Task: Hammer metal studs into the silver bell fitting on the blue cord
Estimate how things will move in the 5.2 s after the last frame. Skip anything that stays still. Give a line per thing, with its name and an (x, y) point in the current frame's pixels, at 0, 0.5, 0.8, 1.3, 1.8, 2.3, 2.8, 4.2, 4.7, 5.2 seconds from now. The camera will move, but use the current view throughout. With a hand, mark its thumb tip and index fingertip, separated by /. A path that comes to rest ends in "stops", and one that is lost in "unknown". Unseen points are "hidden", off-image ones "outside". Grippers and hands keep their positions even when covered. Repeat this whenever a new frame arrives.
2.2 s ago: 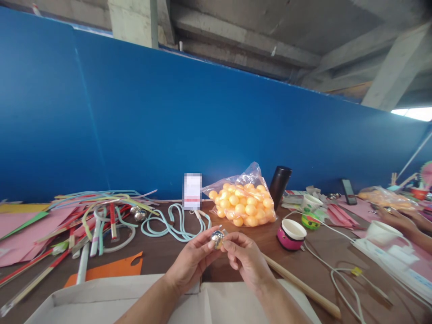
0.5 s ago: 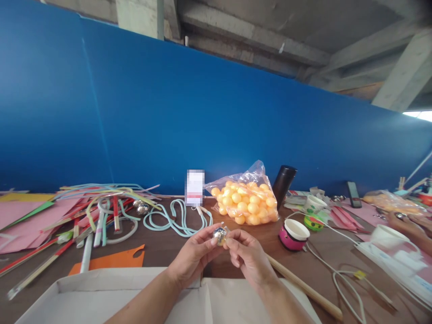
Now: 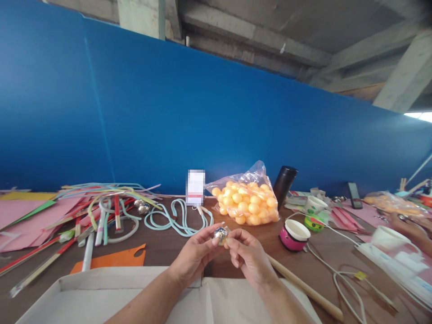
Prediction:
right hand: (229, 238)/(231, 241) (229, 239)/(231, 243) (228, 239)/(231, 244) (229, 238)/(232, 245) (232, 234)/(231, 239) (230, 242)/(224, 229) (226, 244)/(223, 229) (227, 233)/(223, 229) (226, 232)/(224, 229) (247, 234)/(248, 226)

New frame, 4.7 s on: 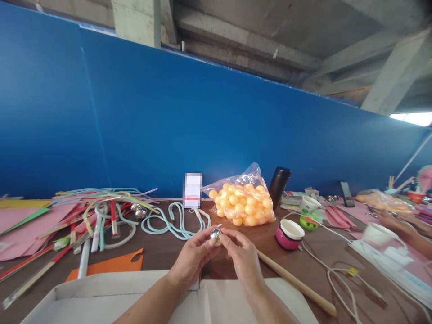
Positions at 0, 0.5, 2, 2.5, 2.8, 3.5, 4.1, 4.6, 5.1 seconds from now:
orange ball covered with silver studs: (216, 238) (215, 236) (207, 230) stops
small hammer with wooden handle: (284, 274) (284, 274) (236, 236) (235, 238) stops
left hand: (215, 239)/(218, 227) (209, 236)/(215, 226) (203, 229)/(207, 222) stops
right hand: (222, 233)/(220, 231) (244, 235)/(245, 227) (238, 243)/(233, 227) (238, 243)/(233, 228) stops

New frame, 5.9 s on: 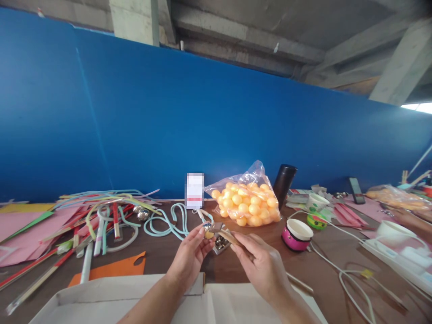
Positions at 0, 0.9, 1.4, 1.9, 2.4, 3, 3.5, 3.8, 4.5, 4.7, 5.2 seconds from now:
small hammer with wooden handle: (236, 242) (240, 238) (237, 241) (235, 242) (238, 239) (234, 243) (234, 242) (257, 235) (282, 264) (289, 272) (289, 272)
right hand: (239, 246)/(233, 232) (242, 244)/(236, 231) (239, 247)/(234, 232) (238, 247)/(233, 233) (242, 245)/(236, 232) (238, 247)/(231, 234) (237, 246)/(232, 233) (256, 237)/(250, 226) (262, 253)/(259, 248) (250, 235)/(246, 232) (227, 238)/(225, 237)

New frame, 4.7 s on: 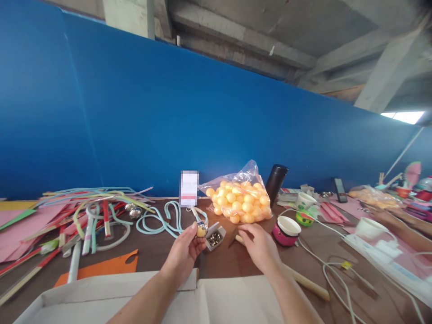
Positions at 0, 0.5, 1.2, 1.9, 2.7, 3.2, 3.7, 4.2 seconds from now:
orange ball covered with silver studs: (201, 230) (202, 230) (202, 230) (203, 231) (204, 231) (209, 232) stops
left hand: (198, 224)/(202, 227) (199, 226)/(203, 227) (199, 225)/(204, 228) (199, 225)/(204, 227) (201, 227)/(206, 225) (205, 231)/(210, 225) (208, 232)/(213, 226) (209, 233)/(214, 227)
right hand: (242, 231)/(239, 229) (221, 235)/(219, 233) (222, 225)/(221, 232) (221, 231)/(219, 237) (220, 234)/(218, 241) (218, 235)/(217, 235) (219, 237)/(217, 235) (219, 237)/(220, 238)

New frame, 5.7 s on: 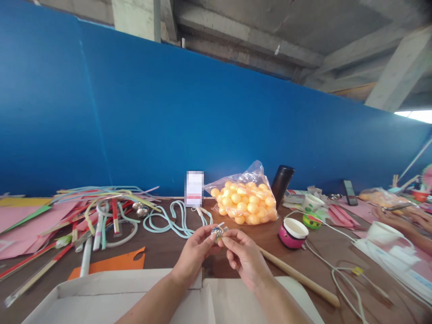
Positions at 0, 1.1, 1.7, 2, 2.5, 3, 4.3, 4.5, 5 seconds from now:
left hand: (216, 234)/(220, 228) (216, 236)/(219, 228) (221, 238)/(221, 230) (219, 239)/(221, 230) (214, 233)/(221, 228) (217, 234)/(222, 228) (221, 239)/(229, 232) stops
right hand: (225, 236)/(226, 237) (225, 237)/(227, 238) (225, 238)/(229, 242) (224, 238)/(230, 243) (232, 229)/(231, 237) (230, 232)/(229, 238) (225, 234)/(224, 237) stops

